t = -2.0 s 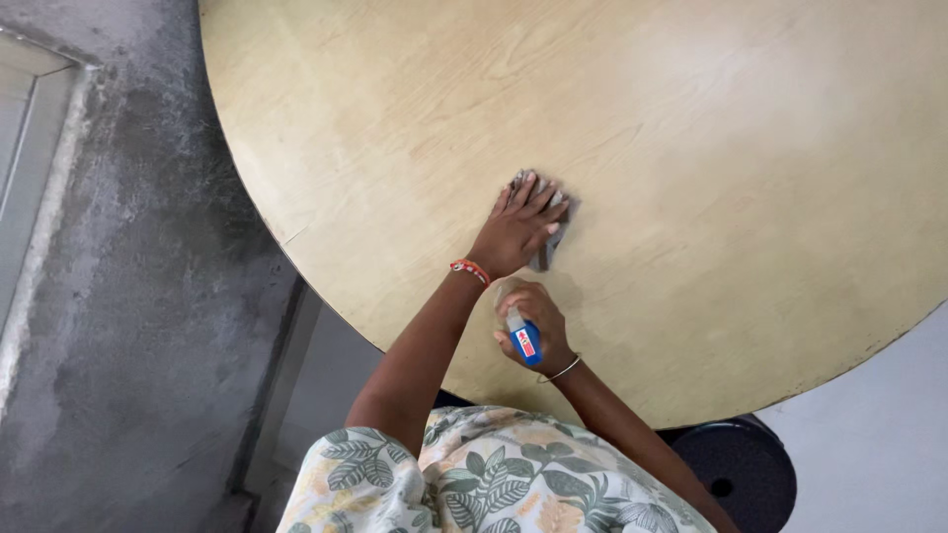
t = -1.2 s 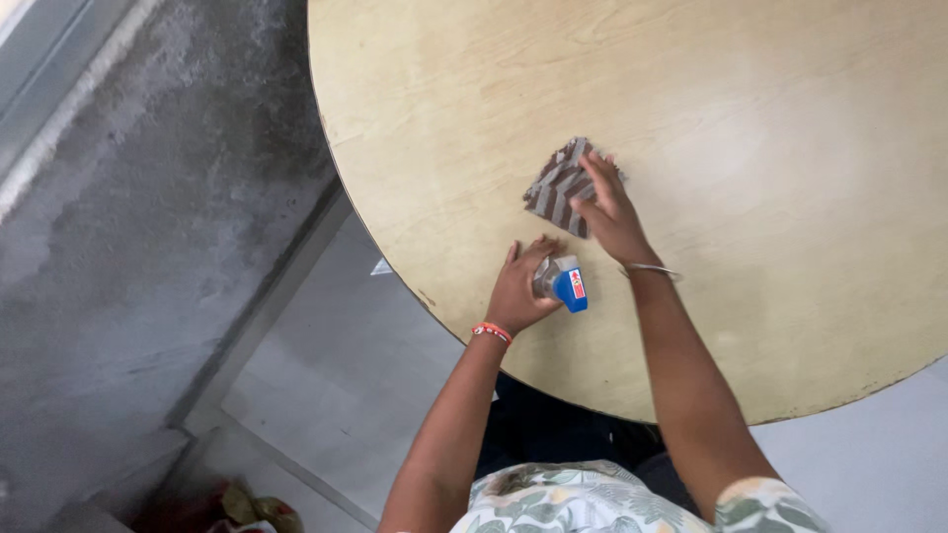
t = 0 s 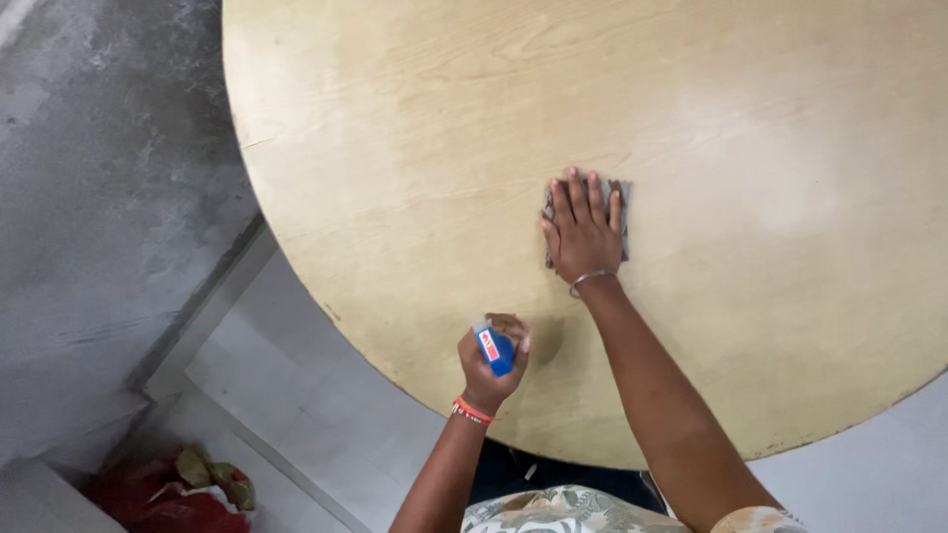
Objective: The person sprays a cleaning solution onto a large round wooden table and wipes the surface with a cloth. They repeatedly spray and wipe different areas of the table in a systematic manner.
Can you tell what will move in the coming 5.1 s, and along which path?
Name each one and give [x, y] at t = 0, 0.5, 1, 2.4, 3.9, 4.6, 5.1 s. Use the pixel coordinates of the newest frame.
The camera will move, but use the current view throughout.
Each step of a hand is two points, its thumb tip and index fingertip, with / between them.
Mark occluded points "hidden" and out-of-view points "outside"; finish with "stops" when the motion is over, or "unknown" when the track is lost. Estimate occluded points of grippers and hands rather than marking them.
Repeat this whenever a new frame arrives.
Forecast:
clear spray bottle with blue nozzle: [499, 343] [518, 368] [522, 366] [523, 345] [707, 329] [774, 363] [813, 302]
brown and grey chevron cloth: [588, 221] [604, 40] [565, 272] [636, 247] [745, 77] [868, 286] [855, 200]
left hand: [527, 339]/[517, 334] [546, 365]/[526, 352] [545, 356]/[530, 345] [545, 325]/[517, 322] [720, 318]/[724, 303] [791, 335]/[777, 331] [833, 280]/[818, 276]
right hand: [544, 221]/[556, 178] [554, 57]/[561, 8] [527, 300]/[519, 261] [600, 285]/[586, 244] [690, 90]/[693, 43] [814, 319]/[798, 281] [802, 225]/[807, 172]

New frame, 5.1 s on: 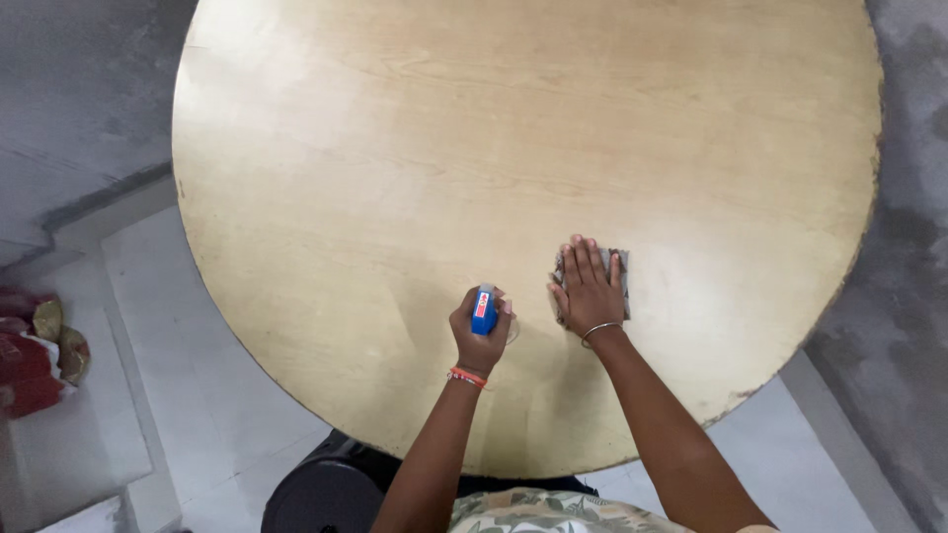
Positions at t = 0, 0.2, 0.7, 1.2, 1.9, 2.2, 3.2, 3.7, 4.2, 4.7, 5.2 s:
clear spray bottle with blue nozzle: [487, 314] [497, 308] [514, 316] [512, 329] [579, 294] [591, 306] [578, 291] [580, 297] [595, 297] [573, 289] [573, 281]
brown and grey chevron cloth: [592, 283] [590, 221] [595, 102] [595, 169] [709, 197] [644, 92] [674, 245] [741, 166] [695, 28] [656, 220] [741, 230]
left hand: [507, 303]/[499, 296] [515, 301]/[506, 289] [540, 319]/[531, 309] [524, 311]/[515, 304] [593, 271]/[585, 269] [593, 287]/[586, 281] [589, 269]/[579, 266] [588, 279]/[579, 274] [598, 279]/[590, 272] [582, 271]/[573, 263] [585, 264]/[575, 258]
right hand: [551, 285]/[567, 246] [549, 221]/[565, 182] [556, 97]/[572, 61] [555, 177]/[561, 137] [664, 205]/[668, 165] [604, 100]/[607, 63] [640, 271]/[628, 232] [698, 176]/[696, 137] [662, 29]/outside [620, 240]/[613, 200] [698, 244]/[695, 205]

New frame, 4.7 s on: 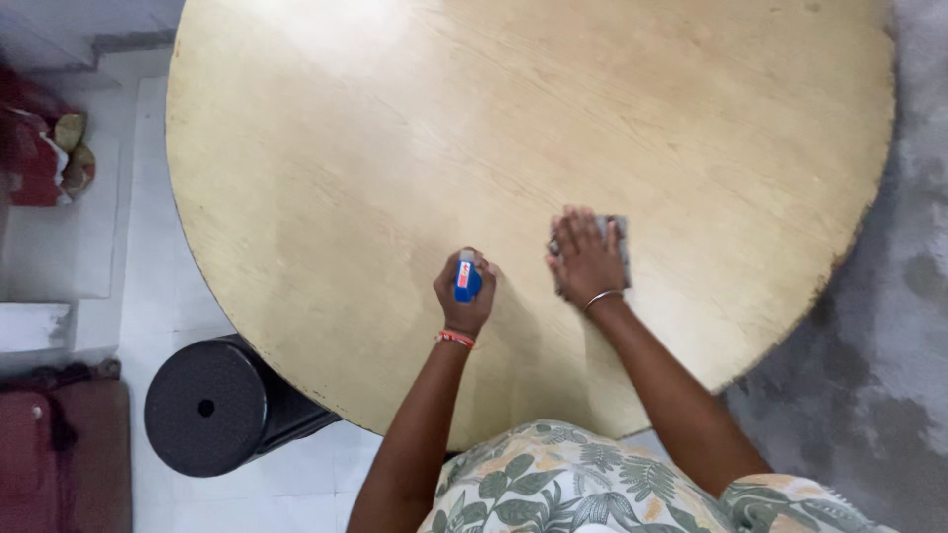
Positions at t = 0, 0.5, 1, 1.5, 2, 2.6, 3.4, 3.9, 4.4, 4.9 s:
clear spray bottle with blue nozzle: [470, 278] [470, 270] [478, 278] [510, 276] [633, 257] [658, 269] [661, 252] [670, 184] [667, 185] [653, 238]
brown and grey chevron cloth: [591, 252] [664, 293] [639, 243] [633, 275] [781, 90] [770, 149] [795, 186] outside [751, 4] [698, 201]
left hand: [486, 266]/[480, 254] [489, 260]/[480, 250] [496, 269]/[489, 257] [529, 265]/[521, 255] [652, 245]/[641, 235] [700, 242]/[670, 255] [697, 224]/[671, 240] [695, 156]/[675, 177] [694, 155]/[675, 180] [664, 201]/[647, 215]
right hand: [549, 257]/[559, 216] [620, 290]/[633, 252] [601, 234]/[624, 198] [597, 274]/[603, 236] [738, 88]/[749, 50] [726, 150]/[739, 109] [748, 184]/[760, 144] outside [709, 12]/outside [664, 228]/[654, 185]

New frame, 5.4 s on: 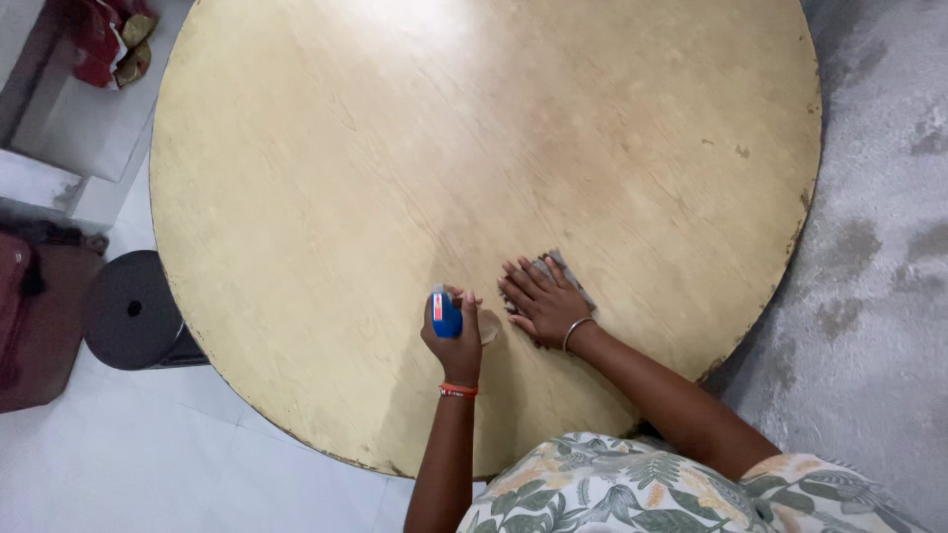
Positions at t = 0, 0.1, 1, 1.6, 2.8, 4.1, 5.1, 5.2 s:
clear spray bottle with blue nozzle: [456, 318] [460, 323] [466, 327] [461, 324] [475, 295] [462, 307] [456, 324] [456, 326]
brown and grey chevron cloth: [548, 290] [542, 266] [689, 152] [572, 308] [385, 123] [564, 332] [663, 80] [591, 101]
right hand: [511, 317]/[502, 276] [505, 294]/[497, 255] [646, 146]/[692, 110] [539, 332]/[538, 283] [370, 150]/[349, 121] [535, 339]/[545, 292] [618, 85]/[649, 48] [555, 114]/[575, 73]

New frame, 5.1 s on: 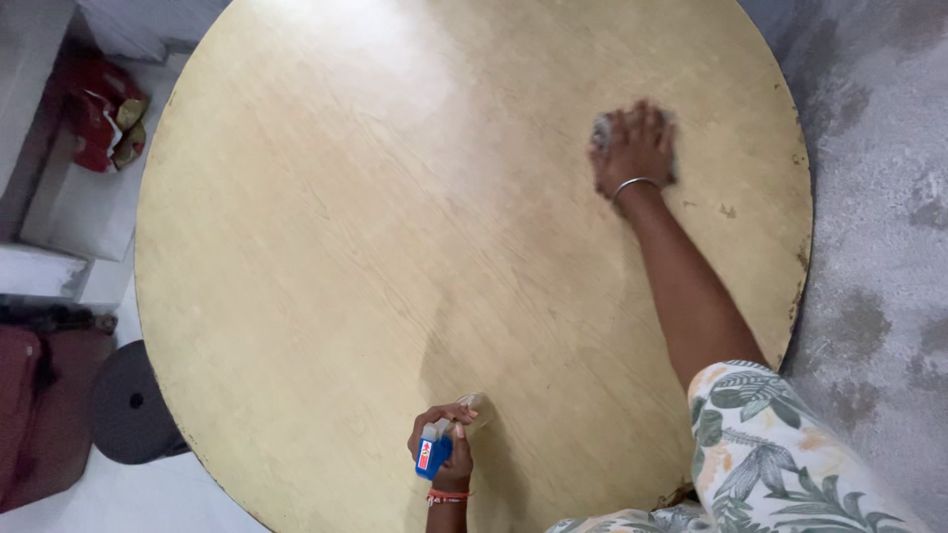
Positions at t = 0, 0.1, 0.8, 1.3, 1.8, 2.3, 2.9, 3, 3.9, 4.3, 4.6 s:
clear spray bottle with blue nozzle: [444, 435] [444, 437] [444, 419] [447, 420] [441, 434] [437, 442] [434, 452] [434, 452] [441, 446] [437, 458] [438, 450]
brown and grey chevron cloth: [634, 148] [563, 176] [692, 298] [583, 442] [606, 401] [633, 327] [608, 174] [611, 190] [572, 377] [535, 214] [516, 169]
left hand: [456, 419]/[449, 412] [456, 418]/[450, 412] [458, 404]/[451, 404] [461, 408]/[452, 403] [456, 422]/[449, 421] [452, 423]/[448, 422] [446, 436]/[440, 430] [447, 432]/[441, 428] [454, 427]/[448, 422] [454, 444]/[446, 432] [453, 438]/[446, 425]
right hand: [590, 154]/[617, 113] [529, 189]/[544, 146] [644, 292]/[661, 249] [555, 437]/[554, 402] [656, 378]/[657, 346] [586, 324]/[600, 283] [566, 178]/[577, 139] [568, 193]/[580, 154] [531, 397]/[531, 352] [495, 225]/[504, 186] [477, 189]/[482, 148]

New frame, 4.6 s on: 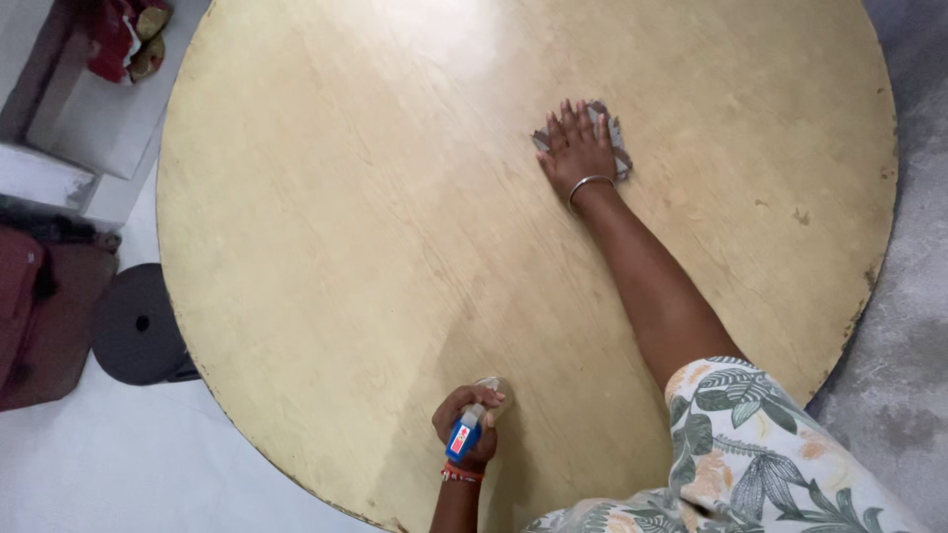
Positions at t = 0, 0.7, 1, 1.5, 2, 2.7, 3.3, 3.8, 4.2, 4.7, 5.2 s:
clear spray bottle with blue nozzle: [471, 420] [475, 393] [506, 358] [523, 333] [521, 349] [500, 367] [375, 449] [302, 488] [303, 455] [304, 420] [285, 423]
brown and grey chevron cloth: [582, 145] [647, 374] [753, 310] [816, 17] [514, 59] [814, 197] [619, 449] [410, 441] [408, 329] [563, 227] [589, 383]
left hand: [489, 411]/[480, 397] [494, 379]/[488, 374] [524, 350]/[517, 340] [519, 338]/[510, 321] [508, 363]/[507, 346] [524, 358]/[503, 343] [396, 447]/[373, 418] [319, 485]/[300, 457] [318, 438]/[302, 426] [323, 408]/[310, 393] [307, 425]/[295, 397]
right hand: [537, 161]/[548, 118] [599, 376]/[612, 332] [706, 286]/[742, 253] [771, 1]/outside [478, 89]/[475, 50] [762, 179]/[794, 140] [571, 433]/[597, 393] [379, 469]/[372, 429] [376, 345]/[372, 306] [523, 219]/[543, 182] [552, 348]/[592, 324]

